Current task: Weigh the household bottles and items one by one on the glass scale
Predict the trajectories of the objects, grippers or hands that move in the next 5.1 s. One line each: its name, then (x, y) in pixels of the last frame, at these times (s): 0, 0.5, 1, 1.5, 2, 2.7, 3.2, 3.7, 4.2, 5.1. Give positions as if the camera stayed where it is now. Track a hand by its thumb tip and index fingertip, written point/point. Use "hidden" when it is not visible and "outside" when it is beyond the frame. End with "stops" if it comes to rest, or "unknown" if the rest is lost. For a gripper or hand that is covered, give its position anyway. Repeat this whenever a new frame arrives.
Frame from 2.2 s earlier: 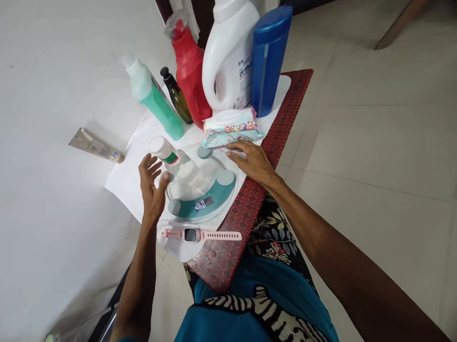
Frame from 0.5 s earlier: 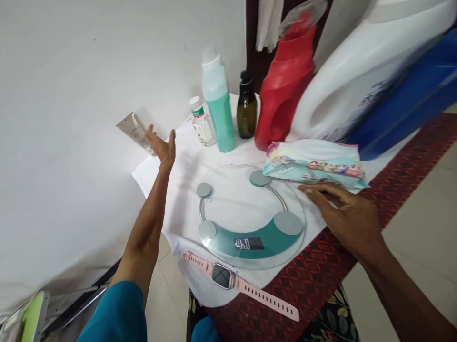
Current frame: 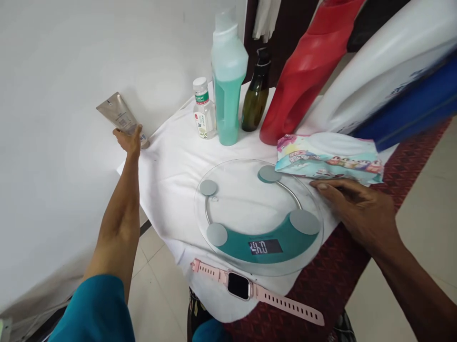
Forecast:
beige squeeze tube: (121, 117) (103, 112) (235, 162) (236, 164) (247, 165) (225, 152) (209, 102) (211, 106) (213, 110) (213, 110)
left hand: (140, 127)/(125, 124) (136, 123)/(121, 130) (268, 204)/(238, 188) (274, 208)/(243, 192) (193, 221)/(175, 202) (261, 185)/(226, 171) (222, 130)/(209, 126) (219, 137)/(198, 127) (221, 177)/(209, 177) (228, 147)/(204, 136)
right hand: (317, 186)/(312, 187) (319, 185)/(314, 188) (323, 186)/(322, 194) (324, 186)/(325, 196) (324, 183)/(325, 195) (332, 185)/(329, 192) (338, 185)/(331, 193) (324, 189)/(325, 199) (308, 189)/(299, 182) (299, 192)/(288, 176)

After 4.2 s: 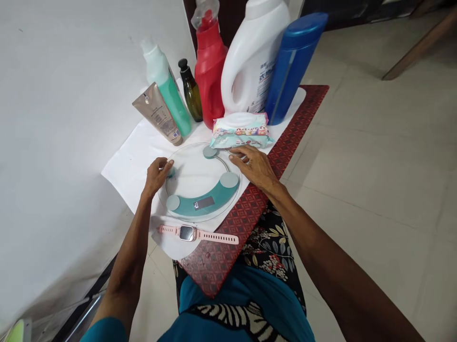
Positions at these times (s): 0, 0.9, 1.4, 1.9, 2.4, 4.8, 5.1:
beige squeeze tube: (158, 114) (158, 114) (158, 109) (146, 130) (168, 147) hidden (94, 132)
left hand: (173, 160)/(169, 163) (176, 137)/(160, 133) (178, 129)/(168, 130) (185, 156)/(170, 152) (194, 173)/(183, 168) unknown

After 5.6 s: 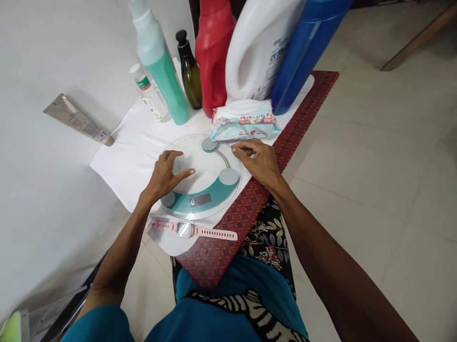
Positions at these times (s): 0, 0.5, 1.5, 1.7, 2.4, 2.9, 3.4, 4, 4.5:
pack of wet wipes: (244, 121) (244, 121) (248, 102) (208, 131) (188, 172) (193, 169) (129, 157) (108, 149) (105, 147)
left hand: (191, 170)/(182, 154) (198, 162)/(186, 142) (241, 127)/(224, 94) (208, 153)/(185, 124) (141, 172)/(132, 152) (193, 186)/(179, 152) (137, 165)/(114, 157) (115, 157)/(95, 149) (110, 152)/(88, 148)
right hand: (232, 150)/(228, 152) (231, 149)/(228, 148) (244, 141)/(249, 151) (243, 142)/(244, 153) (237, 147)/(236, 154) stops

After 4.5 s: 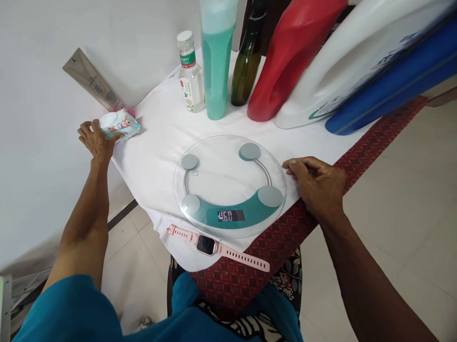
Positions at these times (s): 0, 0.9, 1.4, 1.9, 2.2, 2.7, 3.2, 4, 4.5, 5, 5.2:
red detergent bottle: (291, 57) (291, 57) (291, 57) (291, 57) (291, 57) (313, 6) (286, 48) (226, 142) (219, 130) stops
left hand: (124, 131)/(100, 122) (135, 129)/(114, 115) (148, 114)/(123, 88) (218, 98)/(215, 98) (250, 90)/(237, 77) (310, 20)/(274, 66) unknown
right hand: (290, 162)/(282, 166) (290, 161)/(283, 166) (291, 160)/(285, 165) (299, 157)/(291, 166) (303, 156)/(294, 167) (306, 156)/(300, 170) (308, 155)/(301, 169) (293, 157)/(286, 166) stops

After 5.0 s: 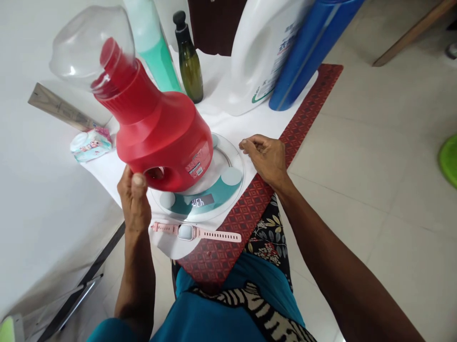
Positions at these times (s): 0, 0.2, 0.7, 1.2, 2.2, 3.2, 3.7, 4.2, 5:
red detergent bottle: (159, 133) (160, 134) (97, 126) (71, 141) (83, 103) (79, 86) stops
translucent jug of green liquid: (154, 49) (154, 49) (154, 49) (154, 49) (154, 49) (154, 49) (154, 49) (153, 59) (61, 92)
left hand: (138, 168)/(152, 174) (154, 164)/(151, 182) (91, 152)/(103, 178) (62, 148)/(86, 174) (94, 110)/(90, 118) (128, 99)/(112, 96) (179, 81)/(159, 95) (142, 45)/(151, 80) (6, 103)/(68, 152)

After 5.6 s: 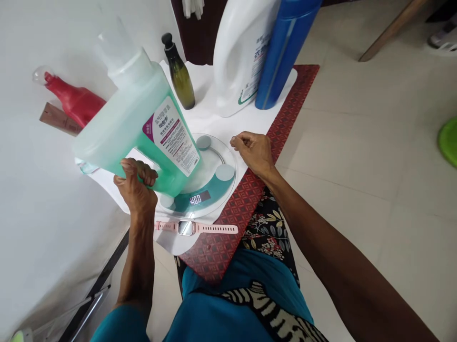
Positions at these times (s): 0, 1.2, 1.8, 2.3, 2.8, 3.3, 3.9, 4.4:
translucent jug of green liquid: (139, 128) (151, 122) (118, 116) (82, 154) (77, 148) stops
left hand: (115, 152)/(136, 179) (116, 170)/(141, 167) (81, 159)/(120, 173) (58, 180)/(95, 198) (61, 159)/(78, 170) (60, 157)/(75, 168) (83, 158)/(70, 171) (217, 174)/(201, 154)

